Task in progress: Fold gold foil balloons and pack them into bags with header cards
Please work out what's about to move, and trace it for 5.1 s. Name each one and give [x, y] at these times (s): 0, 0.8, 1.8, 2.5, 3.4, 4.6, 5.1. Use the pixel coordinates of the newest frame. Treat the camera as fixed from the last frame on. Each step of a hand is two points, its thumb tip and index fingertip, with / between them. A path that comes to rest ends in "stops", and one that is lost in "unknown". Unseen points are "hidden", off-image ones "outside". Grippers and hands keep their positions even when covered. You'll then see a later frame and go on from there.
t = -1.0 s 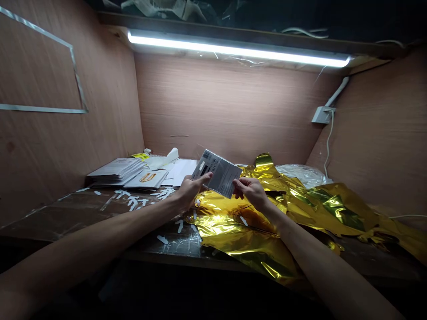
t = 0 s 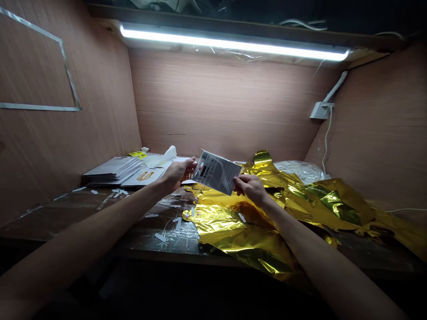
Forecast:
clear bag with printed header card: [217, 172] [216, 177] [213, 172] [219, 188] [216, 180] [213, 173] [208, 172]
thin white straw: hidden hidden hidden hidden hidden [258, 146] [239, 170]
left hand: [198, 160]/[201, 166] [199, 170]/[198, 173] [209, 171]/[208, 171] [216, 183]/[220, 186] [214, 175]/[216, 175] [204, 168]/[207, 169] [206, 171]/[206, 174]
right hand: [232, 177]/[235, 189] [231, 181]/[235, 192] [228, 185]/[228, 192] [260, 177]/[259, 180] unknown

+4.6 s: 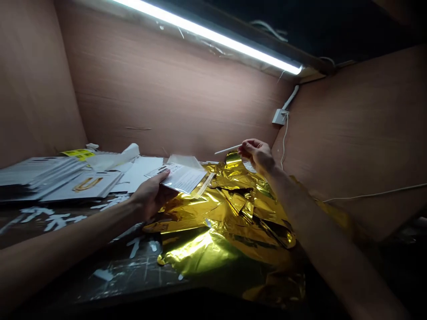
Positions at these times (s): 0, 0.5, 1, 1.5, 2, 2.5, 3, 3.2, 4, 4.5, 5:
clear bag with printed header card: [181, 179] [176, 179] [176, 180] [177, 180] [176, 181] [179, 184] [176, 180] [177, 181] [175, 182] [186, 190] [184, 180]
thin white straw: [230, 148] [211, 175] [214, 181] [214, 179] [218, 170] [214, 166] [207, 172] [203, 172] hidden hidden hidden
left hand: [171, 173]/[174, 174] [172, 178]/[172, 181] [174, 179]/[177, 182] [173, 179]/[176, 180] [175, 184]/[178, 184] [184, 190]/[186, 186] [185, 189]/[187, 191] [186, 190]/[188, 192] [176, 187]/[179, 184] [182, 193]/[184, 195] [180, 193]/[178, 190]
right hand: [242, 142]/[243, 145] [220, 176]/[218, 172] [222, 177]/[221, 174] [224, 176]/[222, 173] [226, 168]/[225, 165] [215, 174]/[214, 165] [215, 176]/[211, 179] [210, 176]/[208, 177] [216, 182]/[214, 176] [211, 193]/[206, 183] [208, 187]/[209, 180]

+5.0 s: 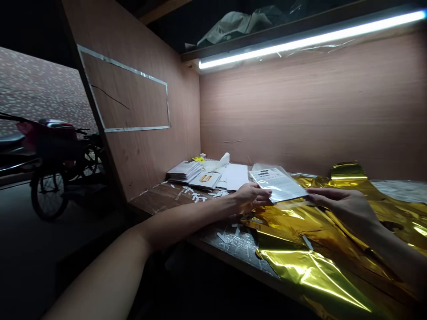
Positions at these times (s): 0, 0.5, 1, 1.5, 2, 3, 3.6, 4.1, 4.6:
clear bag with printed header card: [277, 183] [278, 183] [275, 181] [272, 188] [269, 182] [272, 201] [274, 203] [272, 201] [270, 200]
left hand: [273, 193]/[271, 190] [270, 191]/[274, 192] [274, 192]/[276, 193] [274, 195]/[275, 200] [265, 187]/[266, 190] [259, 181]/[248, 187] [274, 217]/[270, 218] [265, 213]/[266, 210] [253, 209]/[259, 209]
right hand: [308, 195]/[308, 188] [307, 195]/[303, 190] [278, 211]/[277, 210] [279, 208]/[279, 213] [367, 169]/[376, 178] [294, 215]/[292, 218] [289, 215]/[290, 214] [292, 210]/[289, 209] [292, 209]/[293, 212]

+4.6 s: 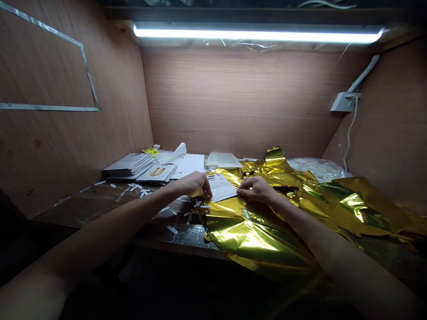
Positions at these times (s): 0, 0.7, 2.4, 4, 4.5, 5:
clear bag with printed header card: [220, 187] [217, 186] [162, 173] hidden hidden hidden
gold foil balloon: [250, 235] [250, 235] [250, 235] [262, 222] [245, 227] [243, 228]
left hand: [205, 198]/[211, 196] [175, 181]/[180, 181] [150, 171]/[151, 171] [219, 209]/[225, 216] [199, 193]/[208, 196] [199, 198]/[209, 202]
right hand: [237, 191]/[238, 193] [237, 191]/[237, 194] [236, 185]/[244, 194] [247, 185]/[249, 188] [297, 165]/[280, 163] [303, 170]/[303, 175]

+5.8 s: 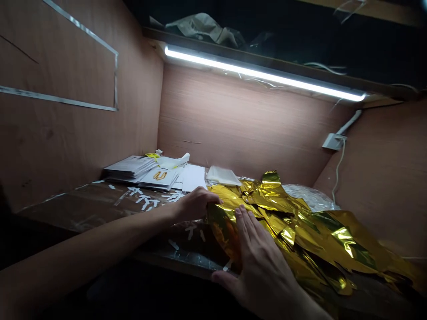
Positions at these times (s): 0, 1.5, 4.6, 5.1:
gold foil balloon: [235, 229] [258, 226] [224, 228] [221, 227]
left hand: [213, 207]/[221, 209] [205, 219]/[207, 218] [192, 253]/[209, 232] [177, 224]/[185, 213]

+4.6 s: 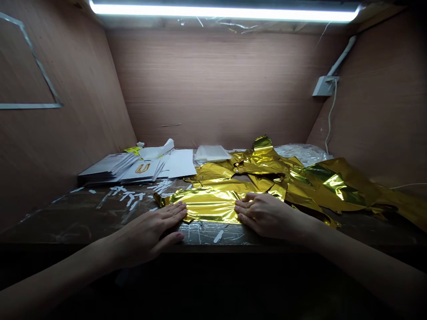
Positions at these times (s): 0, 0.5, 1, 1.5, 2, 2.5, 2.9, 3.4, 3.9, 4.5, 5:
gold foil balloon: [213, 204] [212, 205] [215, 203] [216, 199] [217, 162] [208, 188] [207, 188] [204, 188] [210, 196] [214, 199] [220, 189]
left hand: [180, 236]/[194, 213] [162, 214]/[172, 200] [182, 217]/[199, 215] [183, 206]/[197, 202] [173, 193]/[186, 185] [172, 193]/[176, 191] [158, 186]/[155, 189] [179, 189]/[187, 166] [197, 200]/[205, 205] stops

